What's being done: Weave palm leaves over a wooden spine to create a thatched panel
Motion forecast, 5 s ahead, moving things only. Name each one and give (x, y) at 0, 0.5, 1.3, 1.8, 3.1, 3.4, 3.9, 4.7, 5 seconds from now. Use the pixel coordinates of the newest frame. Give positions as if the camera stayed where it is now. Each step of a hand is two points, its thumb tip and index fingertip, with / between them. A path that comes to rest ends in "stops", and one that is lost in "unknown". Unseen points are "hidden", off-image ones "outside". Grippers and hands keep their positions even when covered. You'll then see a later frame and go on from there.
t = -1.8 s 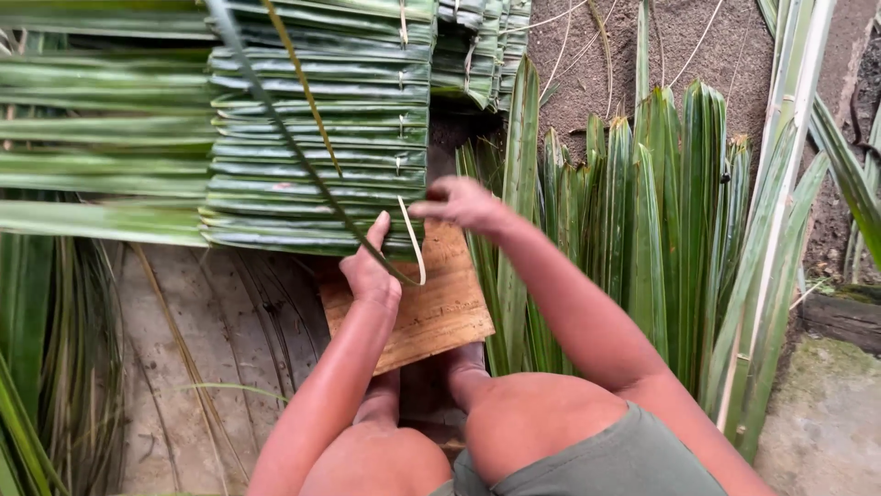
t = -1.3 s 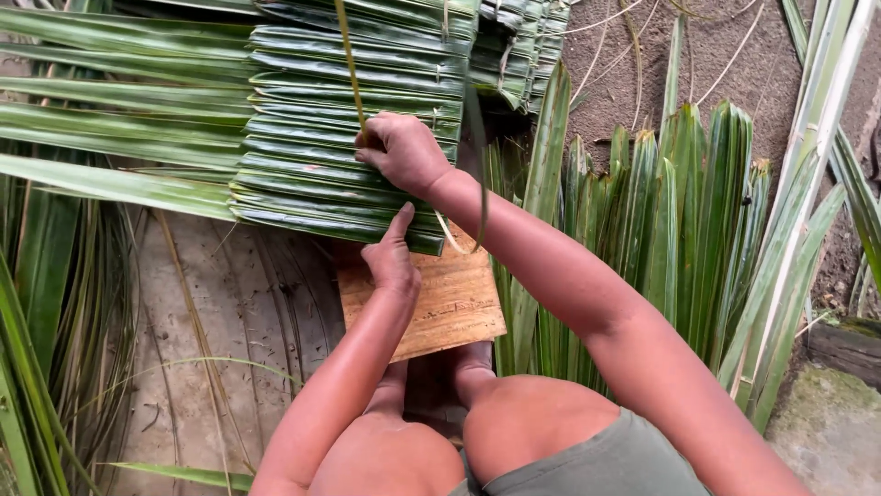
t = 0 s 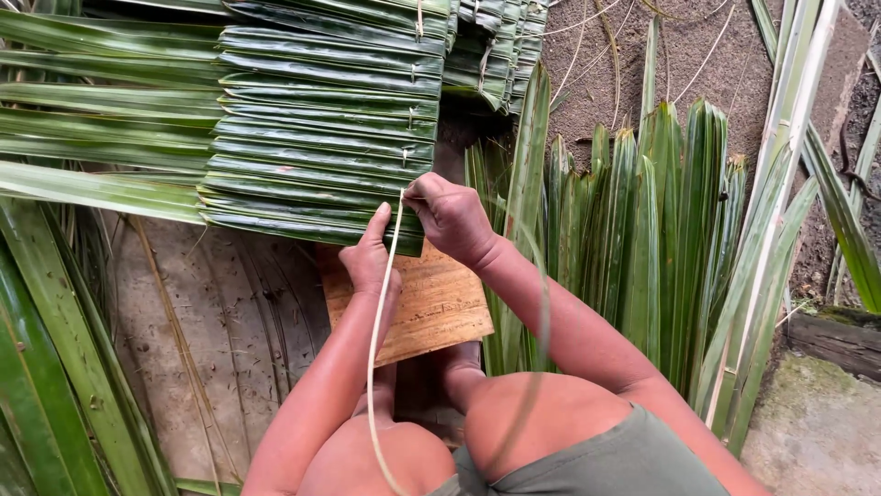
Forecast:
folded palm leaf thatch panel: (285, 127) (280, 122) (284, 125) (283, 118) (295, 125) (296, 127) (308, 119) (309, 111) (307, 102)
thin palm stitching strip: (399, 485) (309, 362) (371, 476) (214, 375) (290, 402) (316, 408) (391, 340) (581, 338) (440, 176)
left hand: (385, 201)/(369, 212) (390, 194)/(375, 211) (397, 187)/(380, 208) (403, 174)/(378, 202) (406, 191)/(380, 212) (407, 207)/(388, 206) (414, 201)/(402, 212) (411, 209)/(393, 201) (421, 197)/(396, 200)
right hand: (404, 200)/(410, 198) (403, 199)/(399, 198) (404, 228)/(401, 217) (418, 232)/(427, 243) (403, 214)/(414, 224) (413, 224)/(412, 230) (422, 233)/(435, 218) outside/(845, 306) (474, 214)/(476, 202)

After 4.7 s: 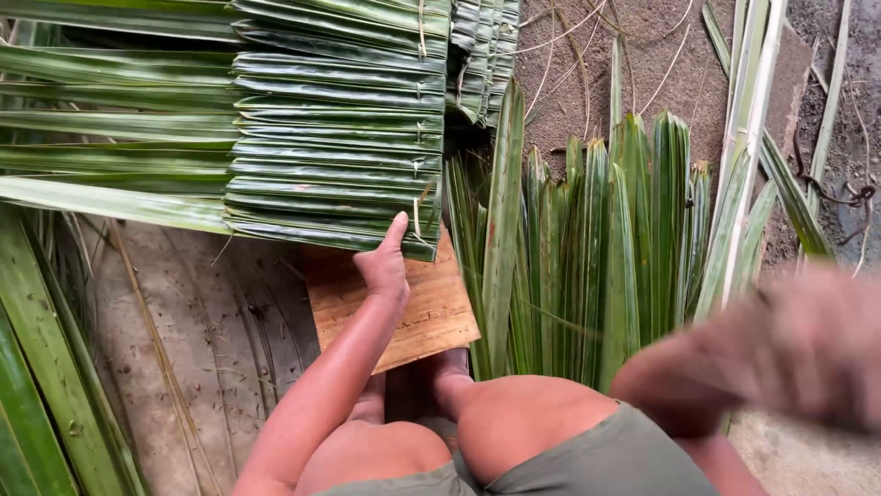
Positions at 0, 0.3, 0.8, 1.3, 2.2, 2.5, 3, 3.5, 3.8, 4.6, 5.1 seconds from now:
folded palm leaf thatch panel: (300, 127) (298, 118) (300, 127) (298, 120) (304, 127) (296, 126) (315, 121) (321, 94) (329, 84) (316, 114) (314, 123)
thin palm stitching strip: (564, 328) (428, 186) (429, 221) (377, 248) (246, 317) (233, 323) (507, 241) (623, 193) (665, 202) (440, 313) (475, 312)
left hand: (400, 219)/(382, 212) (410, 207)/(384, 211) (404, 209)/(384, 215) (401, 205)/(388, 216) (404, 198)/(381, 201) (401, 194)/(377, 199) (429, 236)/(406, 221) (418, 232)/(401, 205) (427, 228)/(404, 208) (409, 213)/(394, 209) (410, 210)/(392, 204)
right hand: (846, 325)/(788, 285) (461, 221)/(462, 210) (416, 254)/(412, 254) (415, 275)/(405, 244) (407, 327)/(412, 352) (390, 338)/(397, 366) (570, 146)/(574, 158) (788, 89)/(785, 82) outside/(848, 104) (451, 237)/(444, 228) (431, 240)/(431, 235)

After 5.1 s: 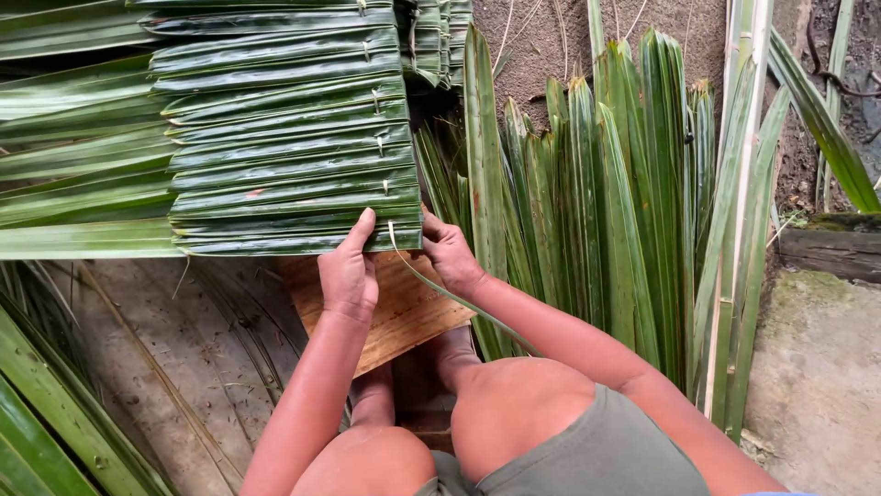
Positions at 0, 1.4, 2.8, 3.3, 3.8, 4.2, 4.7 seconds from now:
thin palm stitching strip: (461, 300) (487, 312) hidden (413, 95) (364, 132) (377, 124) (388, 221)
left hand: (371, 208)/(355, 203) (375, 211)/(351, 205) (374, 215)/(355, 209) (372, 215)/(364, 213) (369, 222)/(369, 217) (390, 235)/(385, 226) (396, 238)/(377, 225)

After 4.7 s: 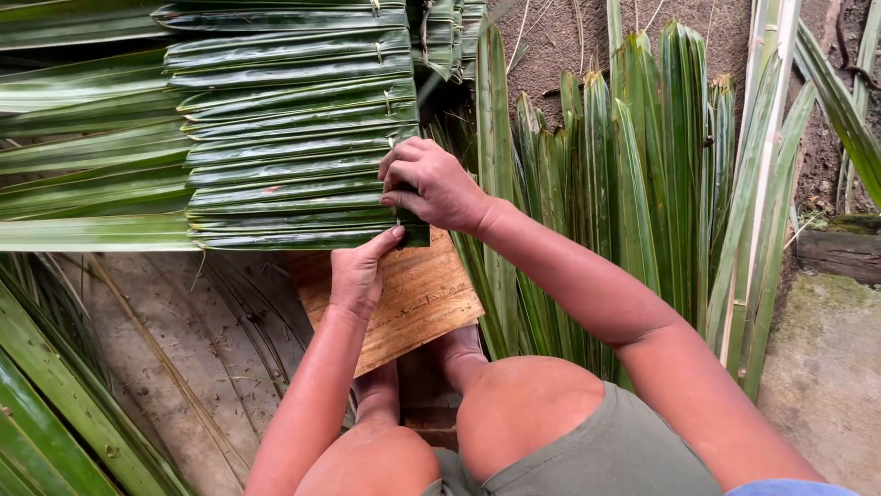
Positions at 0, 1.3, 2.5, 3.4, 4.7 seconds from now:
thin palm stitching strip: (396, 214) (557, 193) (600, 193) (518, 348) (516, 318)
left hand: (404, 231)/(385, 218) (397, 227)/(391, 233) (398, 226)/(395, 233) (405, 223)/(392, 220) (403, 222)/(392, 220)
right hand: (375, 198)/(391, 193) (377, 159)/(394, 159) (807, 167)/(807, 149) (457, 197)/(462, 199) (428, 199)/(431, 199)

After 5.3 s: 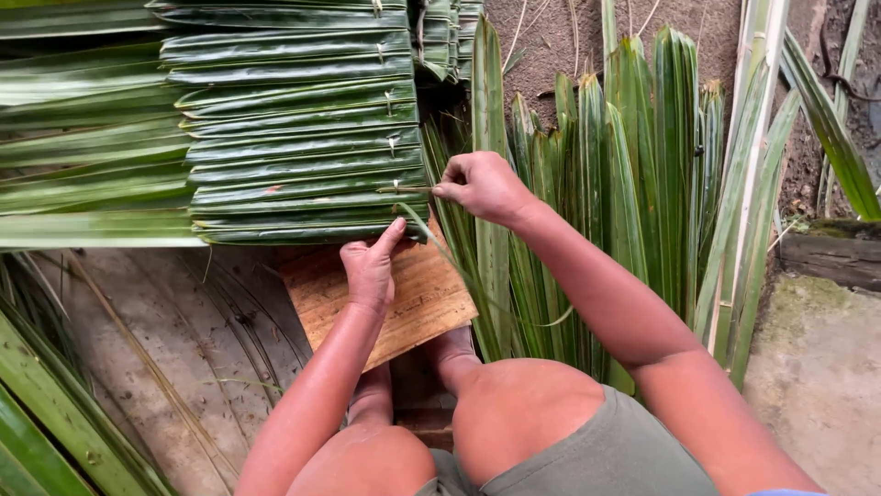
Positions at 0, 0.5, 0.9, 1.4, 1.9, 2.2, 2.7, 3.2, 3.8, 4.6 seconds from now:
folded palm leaf thatch panel: (259, 124) (257, 122) (257, 120) (258, 91) (253, 101) (254, 89) (258, 91) (269, 80) (260, 84) (279, 88)
thin palm stitching strip: (509, 314) (489, 327) (481, 281) (399, 249) (283, 203) (327, 185) (155, 149) (355, 204) (336, 268) (518, 324)
left hand: (403, 219)/(390, 219) (399, 221)/(388, 236) (400, 216)/(386, 222) (391, 226)/(376, 234) (398, 230)/(385, 231) (400, 224)/(390, 227) (395, 232)/(391, 239) (392, 235)/(390, 242) (396, 230)/(398, 239) (447, 277)/(437, 277)
right hand: (437, 194)/(445, 191) (414, 188)/(424, 183) (332, 215)/(327, 190) (396, 256)/(182, 200) outside (352, 83)/(356, 82) (311, 203)/(321, 186) (274, 222)/(266, 217) (236, 386)/(229, 382) (587, 247)/(574, 241)

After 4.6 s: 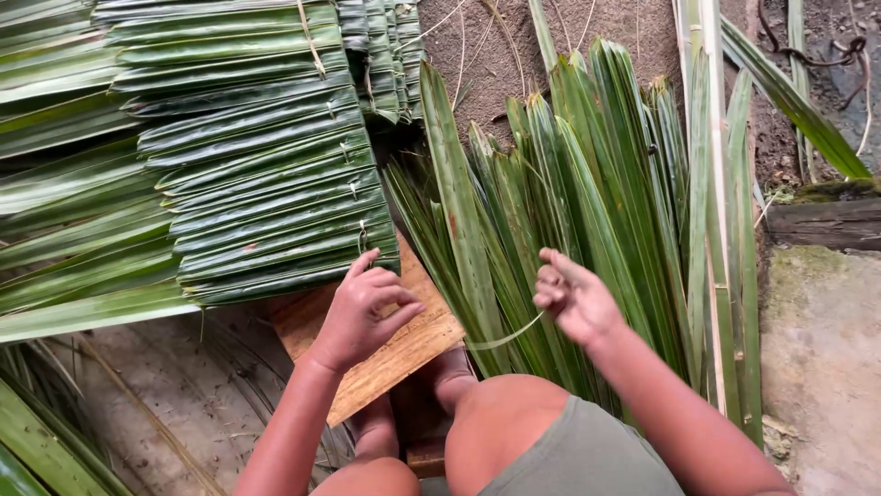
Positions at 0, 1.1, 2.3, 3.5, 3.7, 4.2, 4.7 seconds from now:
thin palm stitching strip: (502, 340) (402, 399) (385, 432) (387, 421) (323, 203) (336, 299) (347, 271)
left hand: (418, 306)/(409, 307) (388, 255)/(387, 256) (360, 253)/(359, 238) (331, 219)/(331, 217) (285, 179)/(284, 179) (300, 244)/(294, 234) (365, 255)/(363, 249)
right hand: (556, 255)/(544, 251) (398, 279)/(390, 272) (400, 264)/(404, 275) (381, 241)/(384, 227) (345, 226)/(350, 212) (371, 112)/(375, 106) (344, 225)/(347, 216)

